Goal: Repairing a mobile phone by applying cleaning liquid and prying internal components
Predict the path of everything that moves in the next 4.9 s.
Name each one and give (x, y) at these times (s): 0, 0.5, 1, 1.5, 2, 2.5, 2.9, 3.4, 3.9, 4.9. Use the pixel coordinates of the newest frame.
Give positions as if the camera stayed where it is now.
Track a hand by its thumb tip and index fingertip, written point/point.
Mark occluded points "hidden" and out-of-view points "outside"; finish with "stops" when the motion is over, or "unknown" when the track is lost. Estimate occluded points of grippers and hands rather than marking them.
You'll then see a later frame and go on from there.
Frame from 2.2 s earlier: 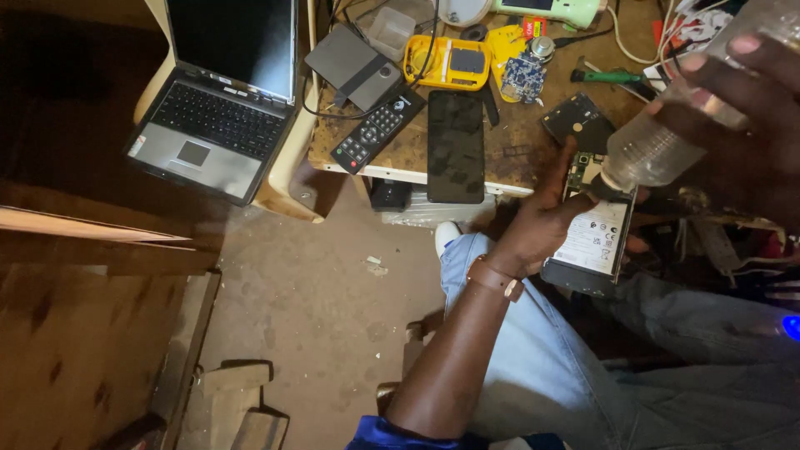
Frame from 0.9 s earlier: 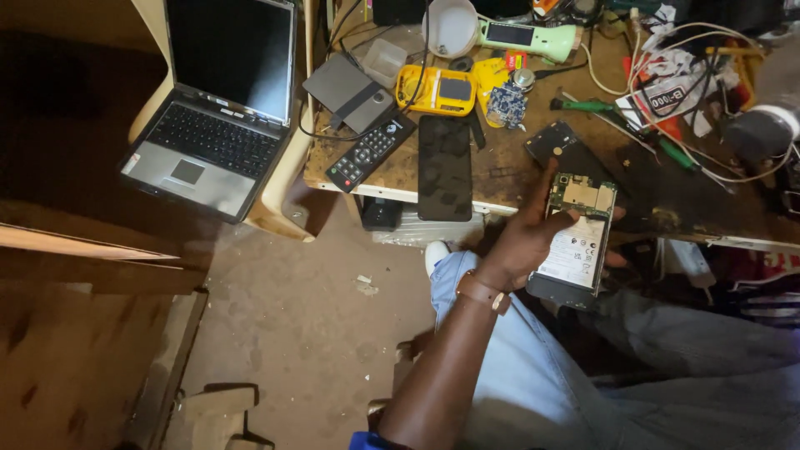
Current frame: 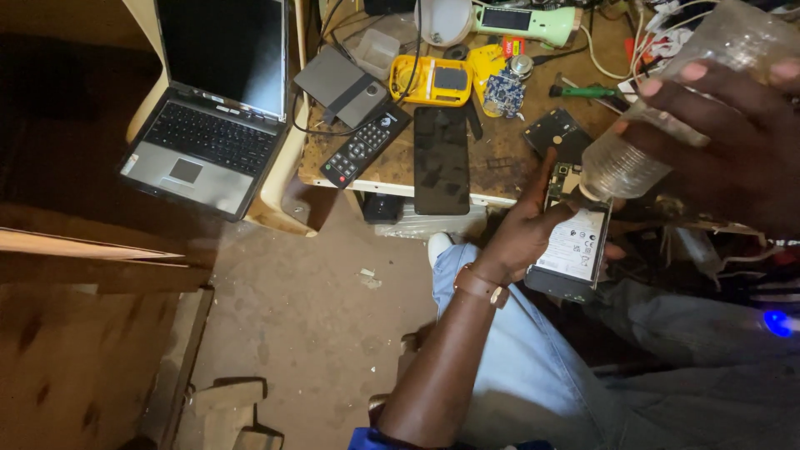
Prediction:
clear plastic bottle: (681, 106) (681, 106) (704, 98) (693, 96) (693, 96) (690, 95) (687, 95) (686, 95) (686, 95) (714, 90)
right hand: (632, 178)/(629, 126) (635, 153)/(622, 125) (637, 215)/(657, 103) (653, 173)/(639, 122) (633, 196)/(645, 117) (638, 155)/(643, 122) (632, 173)/(637, 122) (625, 191)/(635, 124) (625, 203)/(634, 128) (722, 56)/(744, 14)

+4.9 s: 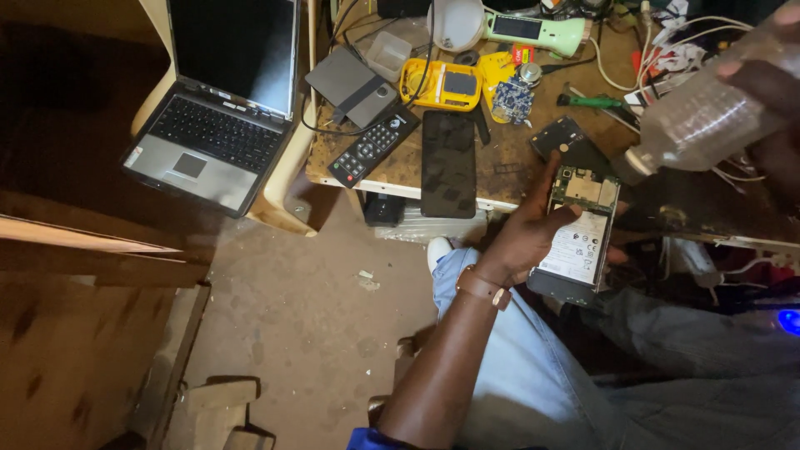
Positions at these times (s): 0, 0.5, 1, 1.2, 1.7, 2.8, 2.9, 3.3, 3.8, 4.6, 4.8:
clear plastic bottle: (722, 106) (717, 109) (710, 112) (708, 113) (709, 115) (676, 114) (670, 116) (672, 126) (721, 108) (702, 122) (700, 120)
left hand: (577, 207)/(556, 153) (578, 209)/(555, 153) (584, 214)/(559, 152) (583, 203)/(560, 149) (583, 207)/(562, 152) (585, 209)/(565, 151) (584, 215)/(567, 151) (588, 221)/(570, 156) (593, 216)/(575, 157) (597, 219)/(583, 152) (597, 218)/(585, 152)

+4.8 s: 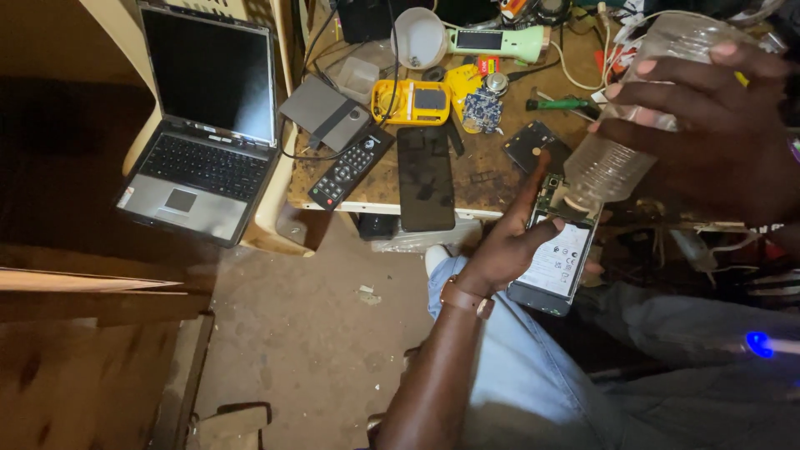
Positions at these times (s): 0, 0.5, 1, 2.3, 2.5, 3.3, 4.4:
clear plastic bottle: (640, 119) (636, 119) (630, 127) (636, 121) (642, 123) (736, 60) (650, 128)
left hand: (561, 220)/(545, 156) (562, 220)/(545, 156) (562, 220)/(544, 157) (557, 216)/(534, 154) (559, 216)/(537, 152) (565, 211)/(547, 142) (549, 217)/(528, 153)
right hand: (612, 171)/(600, 120) (605, 167)/(593, 125) (625, 141)/(590, 132) (611, 161)/(575, 149) (625, 151)/(582, 146) (682, 106)/(709, 104) (603, 190)/(583, 158)

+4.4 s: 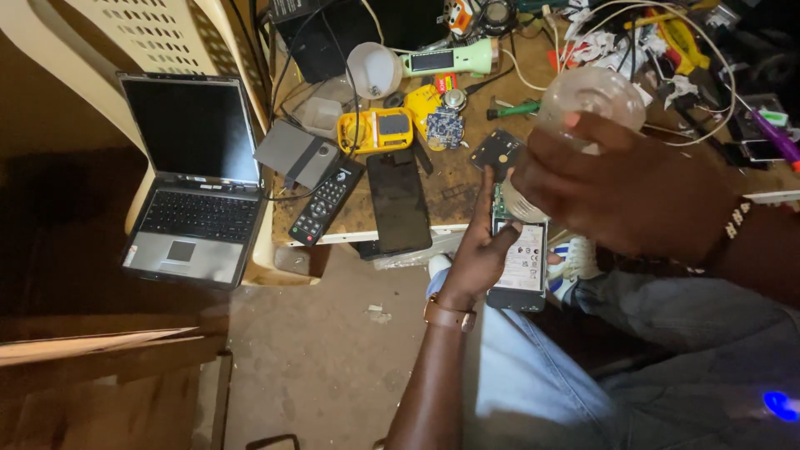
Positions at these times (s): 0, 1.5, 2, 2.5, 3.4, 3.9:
opened smartphone with exposed board and battery: (519, 246) (517, 240) (523, 243) (528, 243) (538, 237) (517, 235)
clear plastic bottle: (570, 140) (583, 134) (573, 139) (613, 66) outside outside
left hand: (515, 225)/(487, 166) (499, 213)/(487, 160) (490, 207)/(498, 159) (516, 218)/(498, 152) (531, 214)/(499, 160) (521, 207)/(466, 164)
right hand: (551, 198)/(526, 171) (563, 175)/(533, 163) (555, 189)/(528, 169) (603, 122)/(642, 29) (651, 47)/(666, 16) (680, 89)/(670, 63)

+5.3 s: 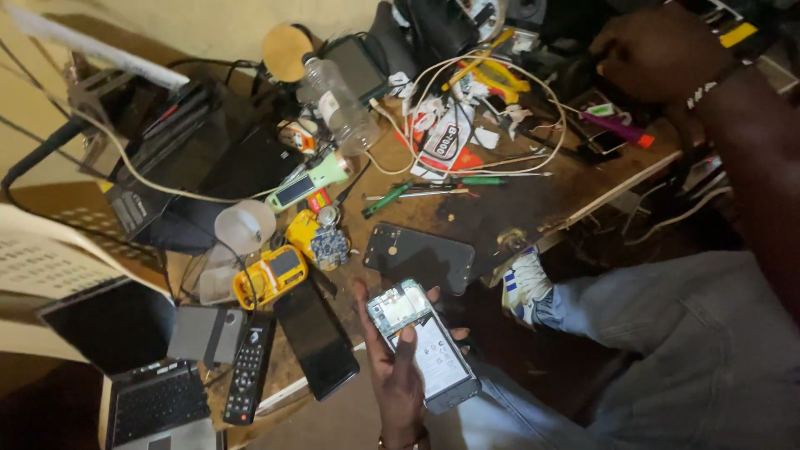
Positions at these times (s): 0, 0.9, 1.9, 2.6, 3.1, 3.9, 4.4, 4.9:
opened smartphone with exposed board and battery: (422, 346) (418, 343) (459, 418) (404, 380) (388, 355) (398, 354) (406, 352) (398, 350)
yellow toothbrush: (481, 56) (481, 56) (481, 56) hidden hidden (442, 300) (432, 304) (439, 241)
left hand: (409, 329)/(359, 288) (404, 327)/(358, 288) (448, 405)/(431, 330) (393, 366)/(349, 315) (377, 343)/(331, 297) (378, 342)/(337, 303) (389, 342)/(345, 303) (383, 341)/(335, 301)
right hand: (600, 69)/(592, 51) (527, 106)/(521, 100) (441, 113)/(441, 117) (519, 103)/(521, 100) unknown

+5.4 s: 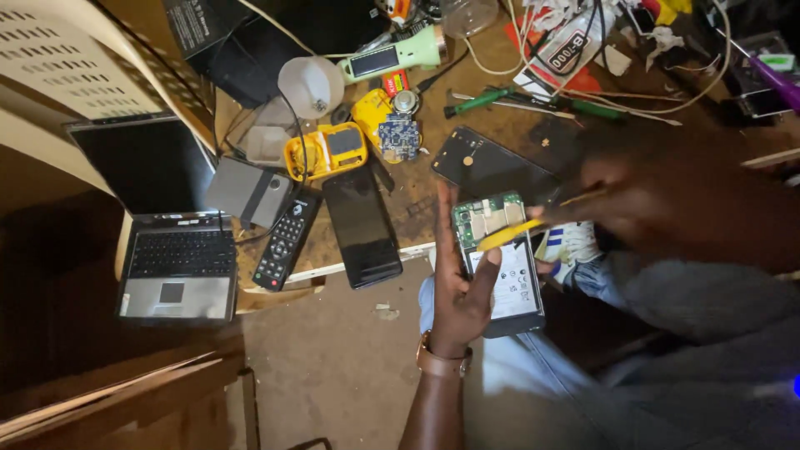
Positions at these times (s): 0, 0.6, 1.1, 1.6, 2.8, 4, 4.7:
opened smartphone with exposed board and battery: (499, 264) (494, 260) (490, 253) (481, 246) (491, 246) (498, 248) (504, 254)
yellow toothbrush: (538, 222) (564, 208) (608, 121) (634, 81) stops
left hand: (495, 247)/(441, 186) (488, 245)/(428, 188) (489, 238)/(429, 182) (475, 238)/(409, 195) (497, 256)/(425, 215) (510, 269)/(444, 231) (516, 276)/(455, 244)
right hand: (604, 218)/(536, 220) (619, 234)/(548, 211) (703, 141)/(639, 134) (525, 208)/(505, 158) (503, 241)/(493, 228) (512, 247)/(505, 236) (522, 251)/(519, 242)

